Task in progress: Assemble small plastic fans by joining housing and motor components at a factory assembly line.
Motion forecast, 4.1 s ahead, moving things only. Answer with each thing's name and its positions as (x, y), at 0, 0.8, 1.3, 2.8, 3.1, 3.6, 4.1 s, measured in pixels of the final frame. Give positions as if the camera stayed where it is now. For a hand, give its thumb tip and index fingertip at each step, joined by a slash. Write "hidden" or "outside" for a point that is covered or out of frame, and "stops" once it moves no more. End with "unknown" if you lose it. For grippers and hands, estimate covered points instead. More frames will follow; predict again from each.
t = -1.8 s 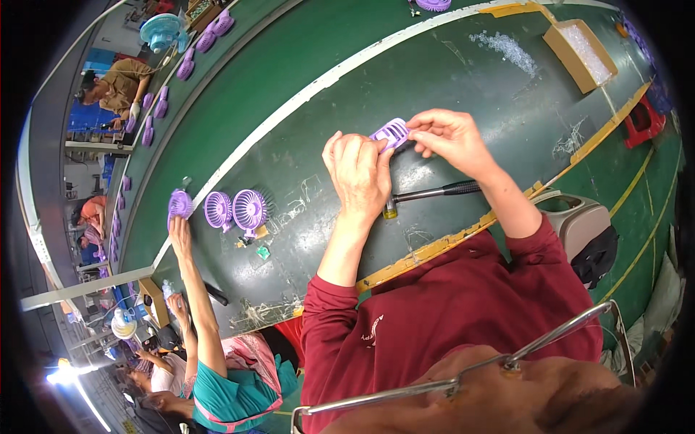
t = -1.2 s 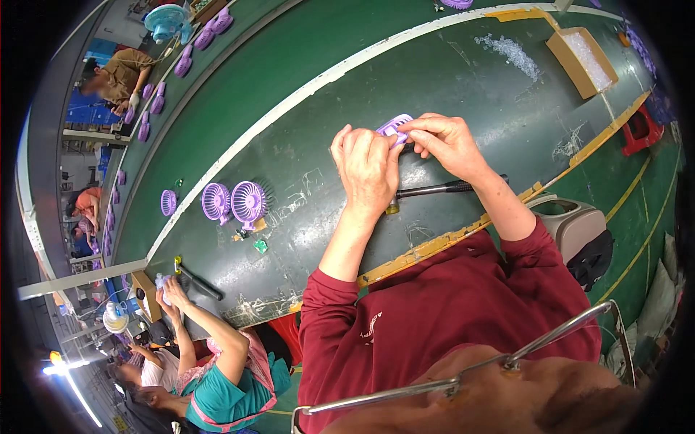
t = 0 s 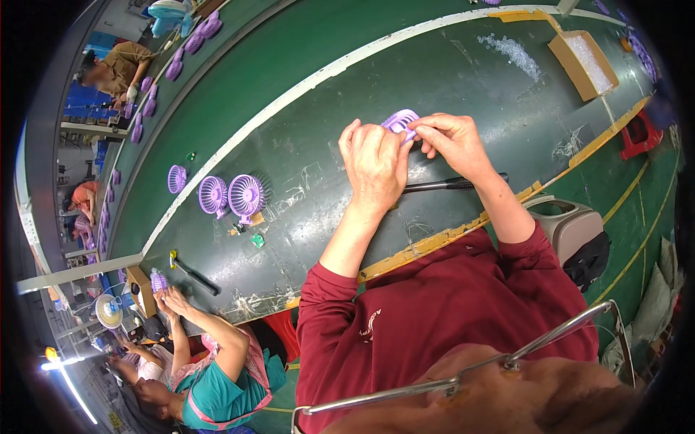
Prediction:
purple fan housing with wired circuit board: (401, 124) (385, 133) (367, 132) (310, 155) (353, 63) stops
left hand: (403, 143)/(400, 136) (410, 143)/(402, 135) (378, 135)/(376, 130) (317, 131)/(310, 122) (255, 112)/(238, 107) (252, 109)/(248, 98) (245, 194)/(241, 189)
right hand: (418, 128)/(407, 126) (418, 134)/(410, 129) (408, 123)/(408, 118) (355, 99)/(354, 100) (391, 115)/(380, 91) (419, 182)/(400, 163) (418, 175)/(399, 156)

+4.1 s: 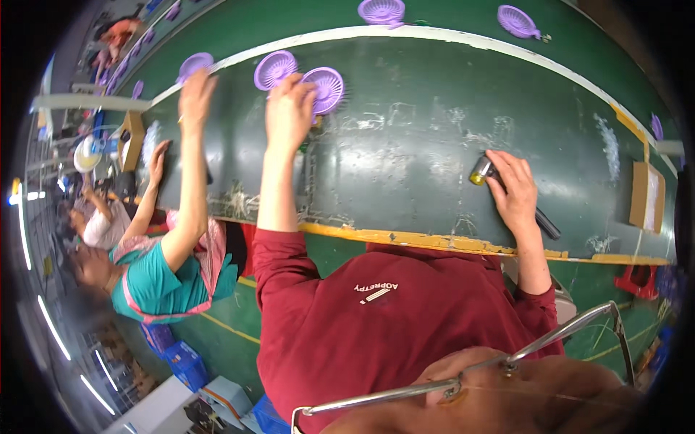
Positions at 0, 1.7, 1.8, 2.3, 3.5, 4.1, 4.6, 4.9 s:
purple fan housing with wired circuit board: (323, 90) (400, 128) (400, 128) (395, 131) (397, 135) (449, 163) (449, 154) (478, 137)
black-handled mallet with yellow tip: (515, 196) (515, 196) (515, 196) (515, 196) (515, 196) (508, 204) (483, 199) (508, 208)
left hand: (311, 91)/(309, 83) (397, 166)/(398, 159) (397, 165)/(398, 158) (387, 159)/(386, 160) (405, 157)/(410, 157) (428, 181)/(432, 174) (424, 179)/(431, 175) (435, 145)/(440, 138)
right hand: (489, 180)/(488, 153) (405, 146)/(406, 137) (405, 149)/(405, 138) (405, 159)/(399, 142) (424, 165)/(423, 156) (504, 204)/(508, 196) (475, 198)/(471, 179) (494, 205)/(494, 190)

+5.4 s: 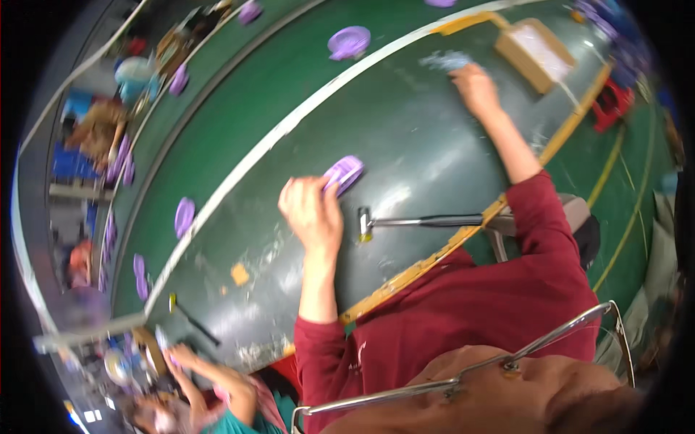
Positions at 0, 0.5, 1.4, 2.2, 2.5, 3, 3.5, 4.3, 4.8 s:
purple fan housing with wired circuit board: (343, 175) (320, 196) (320, 209) (312, 213) (308, 215) (304, 216) (306, 215) (191, 164) (191, 164)
left hand: (331, 183)/(325, 182) (343, 189)/(336, 187) (353, 191)/(347, 188) (354, 190)/(348, 188) (354, 190)/(349, 188) (352, 189)/(346, 187) (353, 184)/(347, 182) (244, 204)/(232, 197) (240, 214)/(232, 210)
right hand: (453, 80)/(450, 74) (391, 135)/(384, 134) (364, 175)/(355, 170) (365, 173)/(358, 169) (366, 173)/(359, 169) (367, 176)/(358, 170) (365, 176)/(358, 172) (380, 233)/(364, 229) (374, 287)/(350, 292)

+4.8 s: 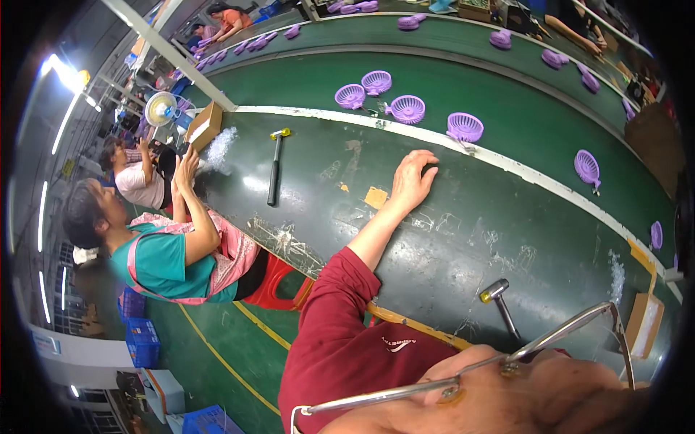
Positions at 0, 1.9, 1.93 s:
purple fan housing with wired circuit board: (407, 109) (397, 171) (397, 176)
left hand: (432, 169)/(432, 160) (391, 187)/(395, 172) (392, 193)/(396, 176)
right hand: (497, 344)/(493, 332) (492, 297)/(496, 281) (493, 297)/(496, 281)

